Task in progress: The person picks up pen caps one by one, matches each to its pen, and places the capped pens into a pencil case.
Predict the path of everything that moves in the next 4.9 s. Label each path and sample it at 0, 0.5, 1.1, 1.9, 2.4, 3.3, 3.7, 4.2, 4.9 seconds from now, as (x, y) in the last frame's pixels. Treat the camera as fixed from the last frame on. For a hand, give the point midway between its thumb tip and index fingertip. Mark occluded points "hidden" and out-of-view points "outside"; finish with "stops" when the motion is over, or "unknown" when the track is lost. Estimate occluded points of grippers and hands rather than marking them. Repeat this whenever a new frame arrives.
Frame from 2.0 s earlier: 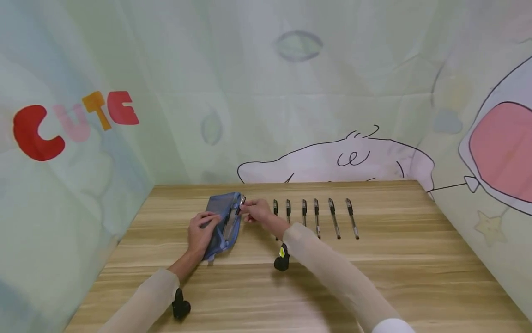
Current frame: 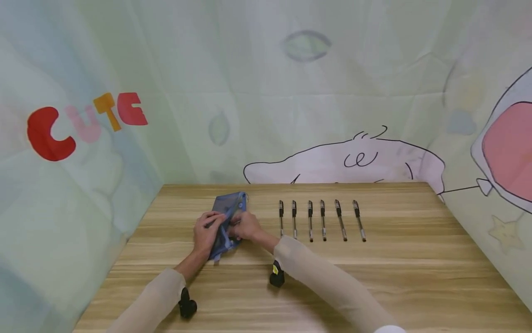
black capped pen: (281, 219) (281, 219) (281, 219) (281, 219) (281, 221) (275, 220) (271, 215) (261, 218) (253, 219)
right hand: (220, 227) (244, 217) (276, 204) (270, 212) (267, 214) (263, 205) (262, 201) (253, 204) (246, 205)

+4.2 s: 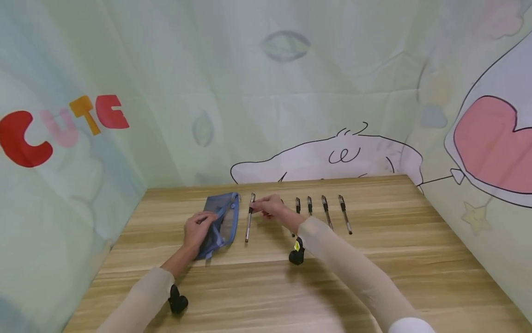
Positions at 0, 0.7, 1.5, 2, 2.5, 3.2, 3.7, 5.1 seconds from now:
black capped pen: (249, 217) (242, 218) (228, 225) hidden hidden hidden hidden hidden
black capped pen: (285, 219) (285, 219) (285, 219) (285, 219) (285, 219) (285, 219) (286, 217) (245, 219)
right hand: (241, 204) (235, 205) (222, 214) (223, 216) (262, 196) (277, 197) (272, 206) (243, 203)

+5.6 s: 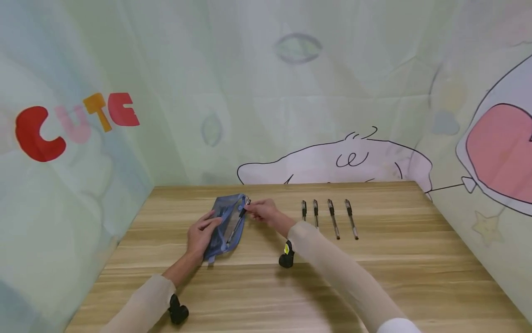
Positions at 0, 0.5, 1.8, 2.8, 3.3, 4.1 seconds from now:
black capped pen: (304, 216) (304, 216) (304, 216) (303, 220) (286, 218) (254, 221)
right hand: (236, 207) (229, 211) (292, 202) (288, 210) (275, 207) (247, 210)

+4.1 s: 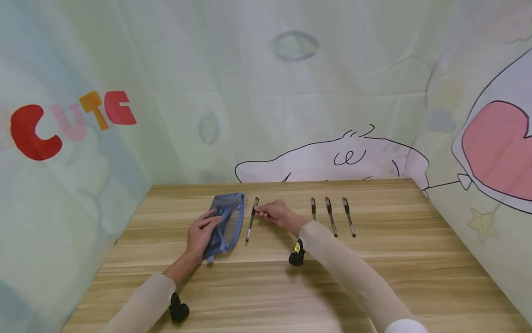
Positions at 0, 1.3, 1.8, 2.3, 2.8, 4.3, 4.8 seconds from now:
black capped pen: (252, 219) (231, 221) (229, 222) (228, 224) hidden hidden hidden
right hand: (245, 209) (224, 214) (221, 216) (225, 218) (257, 207) (307, 203) (300, 208)

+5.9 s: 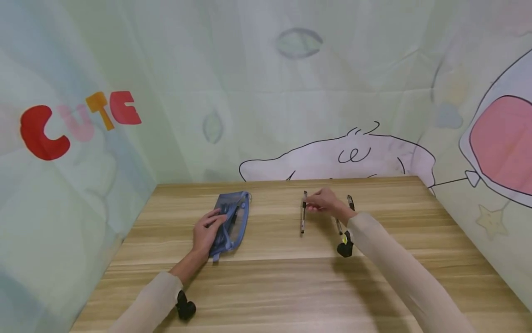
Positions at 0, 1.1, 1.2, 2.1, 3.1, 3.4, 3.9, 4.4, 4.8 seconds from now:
black capped pen: (303, 213) (240, 220) (239, 221) (235, 223) hidden hidden hidden hidden hidden
right hand: (293, 201) (235, 208) (233, 211) (230, 216) (259, 206) (277, 201) (308, 196) (325, 195) (323, 202)

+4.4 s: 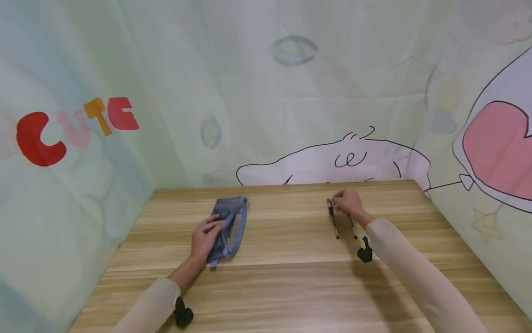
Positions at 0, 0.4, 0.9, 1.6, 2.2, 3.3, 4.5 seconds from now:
black capped pen: (333, 219) (332, 218) (332, 219) (313, 222) (277, 221) (234, 229) (233, 227)
right hand: (322, 199) (319, 205) (317, 207) (300, 206) (266, 205) (231, 216) (237, 221)

